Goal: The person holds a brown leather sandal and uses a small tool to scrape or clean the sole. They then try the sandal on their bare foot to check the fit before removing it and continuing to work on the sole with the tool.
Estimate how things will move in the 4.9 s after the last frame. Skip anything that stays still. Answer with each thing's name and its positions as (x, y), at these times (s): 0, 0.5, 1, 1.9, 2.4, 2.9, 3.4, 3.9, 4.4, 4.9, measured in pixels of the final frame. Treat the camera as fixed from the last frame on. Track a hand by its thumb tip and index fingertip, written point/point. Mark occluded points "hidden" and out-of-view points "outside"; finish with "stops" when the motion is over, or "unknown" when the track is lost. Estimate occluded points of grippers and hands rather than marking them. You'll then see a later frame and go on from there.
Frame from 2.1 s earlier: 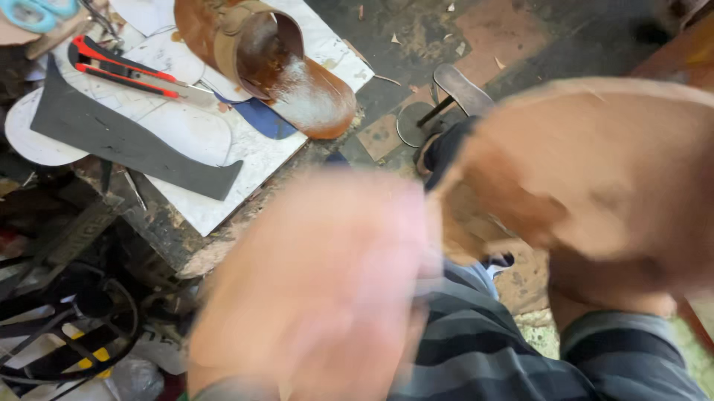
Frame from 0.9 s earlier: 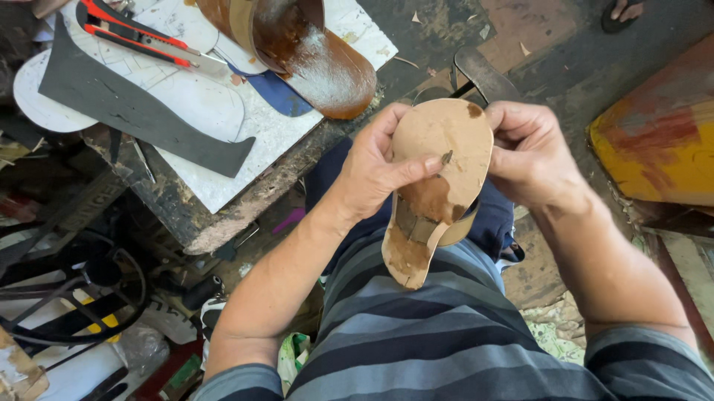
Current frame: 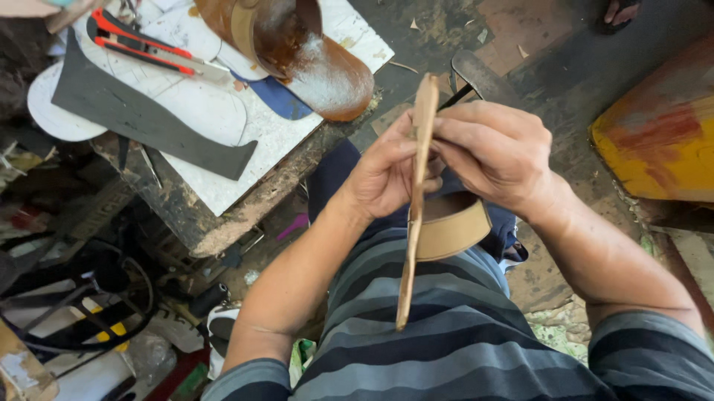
brown leather sandal with braided toe strap: (422, 203) (415, 206) (419, 200) (430, 187) (427, 166) (453, 160) (435, 197) (426, 184) (439, 148) (436, 139)
left hand: (420, 146)/(430, 120) (419, 144)/(440, 119) (422, 138)/(446, 123) (446, 143)/(432, 103) (439, 128)/(412, 82) (450, 167)/(433, 155) (437, 210)/(410, 208) (422, 191)/(402, 212) (430, 160)/(417, 185) (430, 161)/(432, 181)
right hand: (428, 140)/(426, 126) (437, 128)/(434, 126) (452, 125)/(443, 122) (469, 134)/(457, 112) (456, 121)/(462, 118) (467, 159)/(475, 154) (465, 209)/(456, 195) (440, 157)/(459, 183) (418, 196)/(438, 139) (456, 128)/(474, 140)

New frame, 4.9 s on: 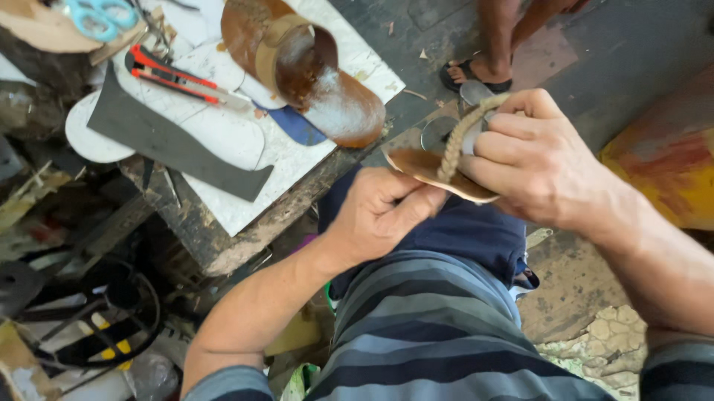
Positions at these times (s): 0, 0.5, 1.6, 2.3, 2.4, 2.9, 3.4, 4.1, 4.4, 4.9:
brown leather sandal with braided toe strap: (444, 173) (455, 164) (445, 149) (455, 155) (453, 168) (429, 278) (351, 198) (291, 211) (297, 246) (295, 220)
left hand: (439, 193)/(440, 212) (435, 201)/(415, 194) (446, 158)/(418, 187) (468, 185)/(434, 189) (460, 196)/(432, 203) (409, 321)/(409, 310) (342, 234)/(338, 218) (285, 252)/(297, 264) (286, 269)/(304, 264) (310, 240)/(312, 259)
right hand: (463, 162)/(480, 173) (475, 147)/(480, 160) (468, 156)/(479, 156) (460, 178)/(463, 155) (441, 202)/(447, 162) (448, 300)/(484, 295) (349, 255)/(421, 224) (317, 231)/(354, 214) (305, 269)/(302, 229) (292, 223)/(345, 223)

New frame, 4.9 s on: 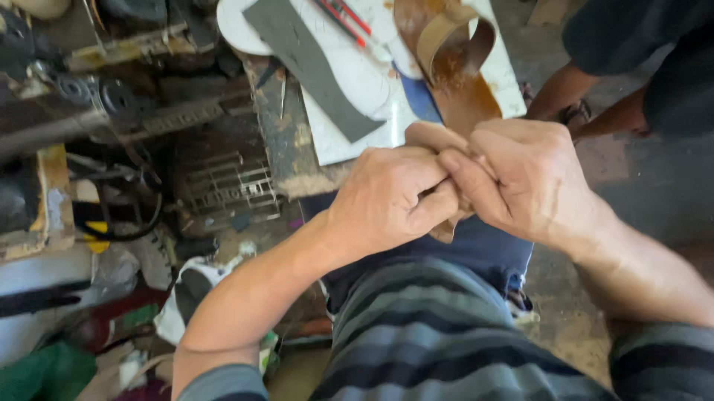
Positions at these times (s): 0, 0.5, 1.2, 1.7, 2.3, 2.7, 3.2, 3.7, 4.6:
brown leather sandal with braided toe strap: (448, 167) (462, 147) (482, 151) (488, 161) (481, 161) (490, 158) (471, 179) (416, 154) (418, 152)
left hand: (457, 188)/(434, 209) (454, 155)/(425, 184) (503, 181)/(473, 198) (491, 171)/(462, 200) (486, 167)/(489, 122) (483, 138)/(470, 138) (484, 144)/(480, 102) (432, 162)/(407, 94) (403, 132)/(398, 100)
right hand: (454, 165)/(487, 190) (457, 186)/(472, 172) (515, 129)/(520, 168) (493, 176)/(500, 179) (506, 177)/(505, 175) (500, 156)/(480, 140) (506, 151)/(506, 173) (474, 182)/(434, 156) (433, 159)/(418, 141)

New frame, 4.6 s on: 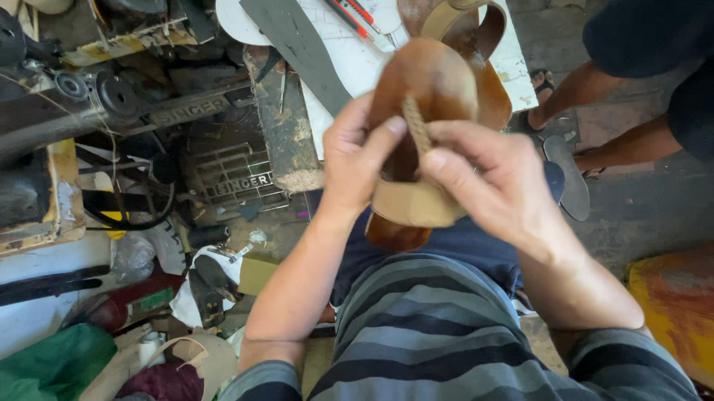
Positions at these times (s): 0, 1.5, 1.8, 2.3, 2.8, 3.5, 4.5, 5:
brown leather sandal with braided toe strap: (417, 145) (381, 136) (370, 124) (369, 101) (361, 72) (411, 43) (417, 54) (422, 57)
left hand: (403, 124)/(398, 89) (373, 95)/(348, 65) (348, 86)/(322, 54) (300, 75)/(310, 48) (285, 98)/(265, 55) (334, 72)/(326, 109) (353, 91)/(329, 26) (358, 103)/(364, 80)
right hand: (431, 154)/(417, 134) (408, 181)/(393, 157) (393, 184)/(415, 131) (405, 160)/(400, 129) (456, 63)/(452, 35) outside (524, 7)/(507, 2) (523, 8)/outside

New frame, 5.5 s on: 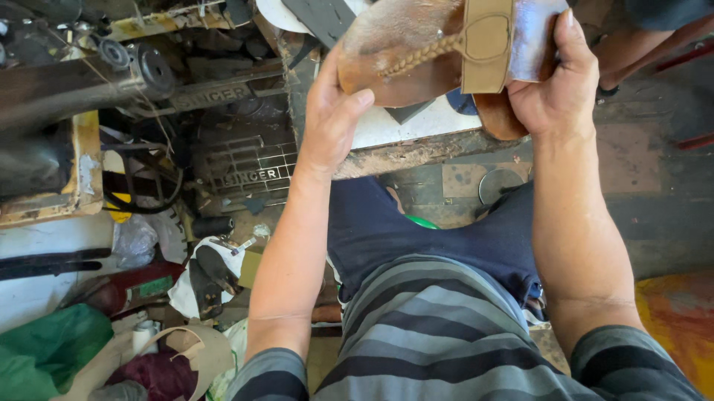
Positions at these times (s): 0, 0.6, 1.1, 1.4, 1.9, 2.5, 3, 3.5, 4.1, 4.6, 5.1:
left hand: (370, 91)/(356, 29) (366, 88)/(339, 30) (378, 87)/(377, 74) (377, 93)/(375, 66) (366, 101)/(318, 32) (368, 98)/(322, 34) (380, 73)/(376, 62) (382, 82)/(375, 67) (380, 90)/(373, 68) (368, 96)/(368, 63) (373, 91)/(379, 75)
right hand: (567, 15)/(542, 3) (565, 18)/(549, 11) (559, 21)/(547, 30) (562, 23)/(551, 27) (562, 20)/(554, 24) (560, 22)/(552, 23) (555, 23)/(539, 21) stops

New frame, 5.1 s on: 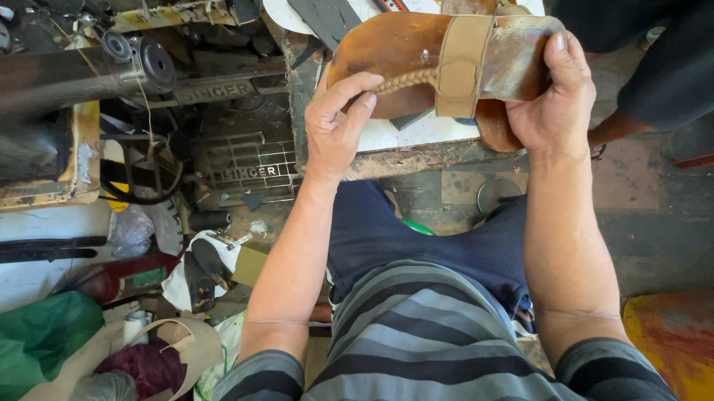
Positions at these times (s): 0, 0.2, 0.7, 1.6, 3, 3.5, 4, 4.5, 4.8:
brown leather sandal with braided toe strap: (444, 65) (442, 61) (454, 60) (453, 58) (423, 217) (421, 233) (424, 247) (419, 232) (427, 246)
left hand: (371, 96)/(377, 80) (375, 91)/(380, 72) (387, 80)/(396, 42) (374, 63)/(386, 51) (403, 171)/(420, 167) (403, 176)/(412, 166) (399, 187)/(416, 178) (399, 178)/(407, 171) (408, 172)/(418, 164)
right hand: (556, 38)/(543, 36) (554, 38)/(544, 40) (555, 35)/(543, 30) (562, 32)/(543, 25) (429, 179)/(417, 159) (432, 183)/(431, 171) (435, 196)/(431, 194) (437, 182)/(440, 171) (439, 184)/(431, 174)

